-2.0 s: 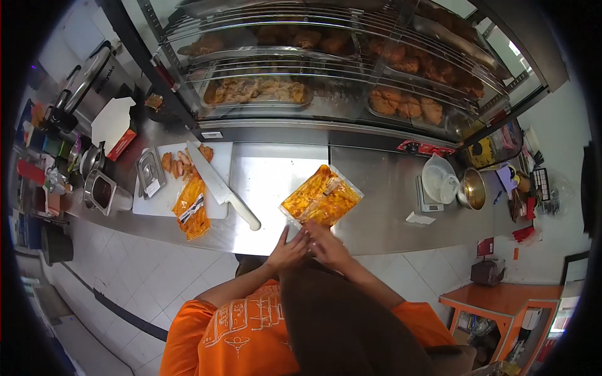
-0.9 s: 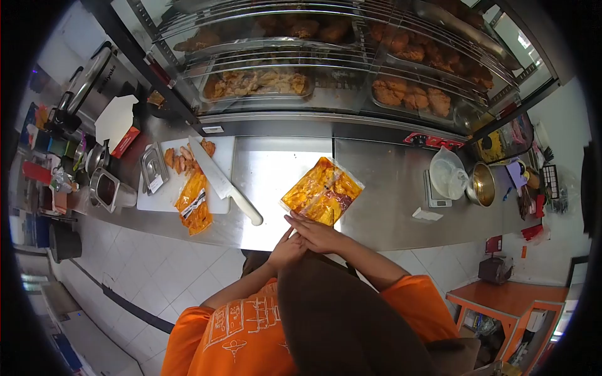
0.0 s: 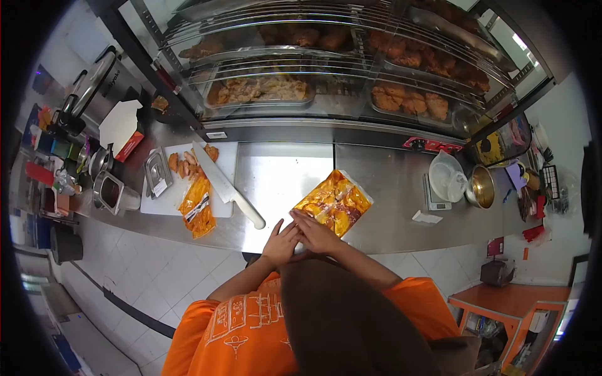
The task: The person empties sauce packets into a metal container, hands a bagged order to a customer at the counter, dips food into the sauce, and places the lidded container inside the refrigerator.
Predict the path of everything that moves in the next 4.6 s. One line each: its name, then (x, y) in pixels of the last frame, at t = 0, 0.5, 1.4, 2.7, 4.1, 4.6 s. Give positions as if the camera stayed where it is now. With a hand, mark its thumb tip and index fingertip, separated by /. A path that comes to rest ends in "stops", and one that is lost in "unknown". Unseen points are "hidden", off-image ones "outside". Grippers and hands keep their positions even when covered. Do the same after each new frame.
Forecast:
left hand: (306, 254)/(304, 228) (303, 251)/(301, 230) (304, 250)/(299, 230) (302, 257)/(307, 246) (305, 257)/(305, 241) (304, 257)/(305, 241)
right hand: (295, 237)/(294, 213) (292, 232)/(290, 210) (292, 244)/(292, 218) (313, 243)/(312, 221) (334, 235)/(336, 220) (335, 232)/(337, 213)

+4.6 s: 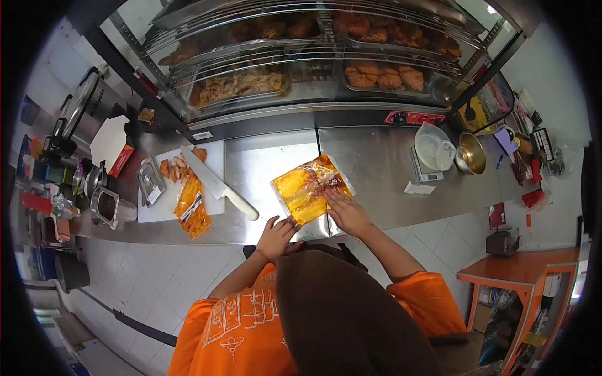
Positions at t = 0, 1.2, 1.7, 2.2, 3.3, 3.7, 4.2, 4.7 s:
orange plastic sauce packet: (312, 189) (308, 190) (307, 185) (306, 185) (305, 196) (308, 201) (304, 202) (216, 219)
left hand: (301, 242)/(299, 226) (298, 234)/(292, 216) (289, 225)/(270, 195) (291, 221)/(272, 203) (295, 214)/(274, 199) (299, 209)/(279, 186) (293, 203)/(291, 196) (217, 211)/(218, 202)
right hand: (327, 212)/(327, 194) (289, 199)/(293, 181) (272, 217)/(269, 194) (271, 193)/(275, 175) (333, 188)/(342, 172) (331, 197)/(336, 191) (327, 184)/(326, 187) (221, 204)/(214, 183)

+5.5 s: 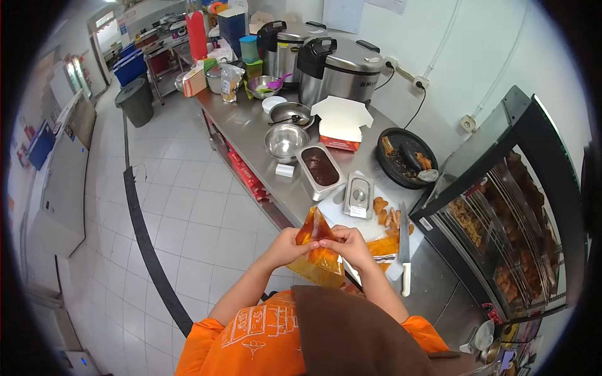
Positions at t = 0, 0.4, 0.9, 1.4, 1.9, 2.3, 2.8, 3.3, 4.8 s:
orange plastic sauce packet: (318, 250) (328, 219) (341, 199) (328, 190) (334, 184) (331, 187) (329, 187) (330, 190) (330, 166)
left hand: (317, 247)/(318, 240) (328, 204)/(333, 209) (335, 188)/(343, 190) (332, 185)/(340, 184) (331, 175)/(338, 177) (332, 177)/(338, 182) (331, 183)/(337, 184) (331, 182)/(339, 184) (275, 172)/(280, 182)
right hand: (322, 242)/(320, 237) (330, 204)/(330, 209) (332, 176)/(330, 182) (324, 167)/(326, 177) (339, 166)/(342, 182) (339, 182)/(345, 176) (336, 169)/(334, 180) (321, 171)/(323, 175) (336, 171)/(338, 171)

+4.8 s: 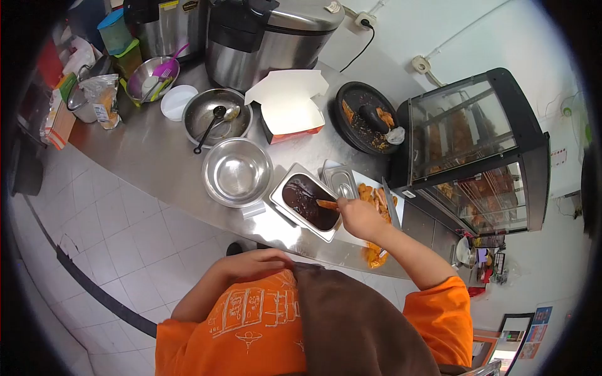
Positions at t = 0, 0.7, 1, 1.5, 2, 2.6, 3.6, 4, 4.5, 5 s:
orange plastic sauce packet: (331, 205) (329, 203) (327, 203) (325, 203) (366, 201) (370, 204) (373, 198) (371, 199) (370, 211) (369, 240)
left hand: (283, 263)/(291, 263) (236, 257)/(244, 254) (231, 255)/(238, 254) (229, 254)/(236, 252) (228, 253)/(235, 251) (229, 255)/(235, 252) (225, 255)/(232, 252) (221, 255)/(228, 254) (223, 254)/(229, 253) (290, 265)/(295, 263)
right hand: (345, 213)/(345, 209) (337, 208)/(337, 206) (337, 207)/(336, 205) (329, 207)/(331, 203) (329, 206)/(332, 205) (331, 208)/(330, 204) (331, 209)/(328, 205) (328, 209)/(326, 205) (327, 212)/(329, 205) (410, 240)/(419, 230)

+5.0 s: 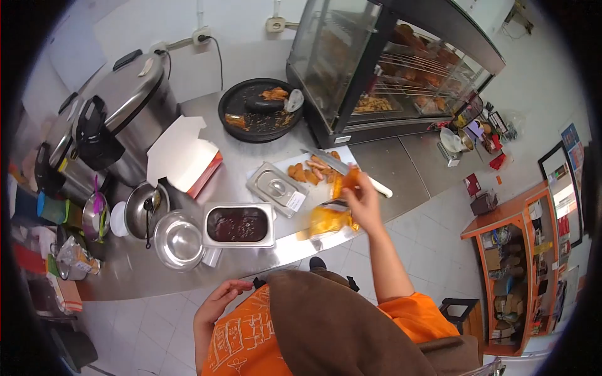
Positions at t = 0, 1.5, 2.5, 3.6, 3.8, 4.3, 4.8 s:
orange plastic sauce packet: (334, 209) (400, 161) stops
orange plastic sauce packet: (344, 209) (401, 213) (400, 205) (420, 173) stops
left hand: (240, 290)/(248, 284) (402, 201)/(400, 199) (421, 181)/(420, 182) (426, 200)/(427, 186) (428, 199)/(431, 186) (421, 199)/(419, 187) (422, 194)/(422, 183)
right hand: (347, 190)/(347, 174) (421, 240)/(418, 229) (426, 225)/(420, 222) (436, 188)/(438, 185) (449, 185)/(455, 180) (426, 187)/(424, 176) (429, 176)/(429, 165)

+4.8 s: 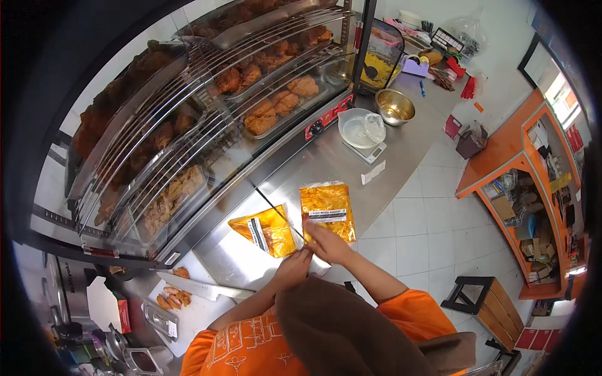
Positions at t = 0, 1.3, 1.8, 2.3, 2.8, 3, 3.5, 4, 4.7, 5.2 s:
orange plastic sauce packet: (326, 212) (329, 209) (331, 212) (330, 213) (329, 214) (330, 214) (330, 218) (329, 218) (324, 228) (324, 228)
left hand: (312, 271)/(309, 250) (316, 264)/(310, 249) (316, 266)/(313, 247) (314, 268)/(311, 245) (317, 266)/(313, 241) (318, 268)/(314, 243) (321, 270)/(316, 243) (323, 276)/(325, 252) (318, 275)/(316, 250) (320, 278)/(317, 256)
right hand: (309, 245)/(307, 224) (300, 217)/(296, 201) (298, 223)/(303, 205) (306, 224)/(306, 205) (339, 242)/(333, 225) (330, 261)/(326, 244) (339, 249)/(346, 234) (336, 236)/(329, 225) (312, 243)/(308, 229) (293, 237)/(291, 221)

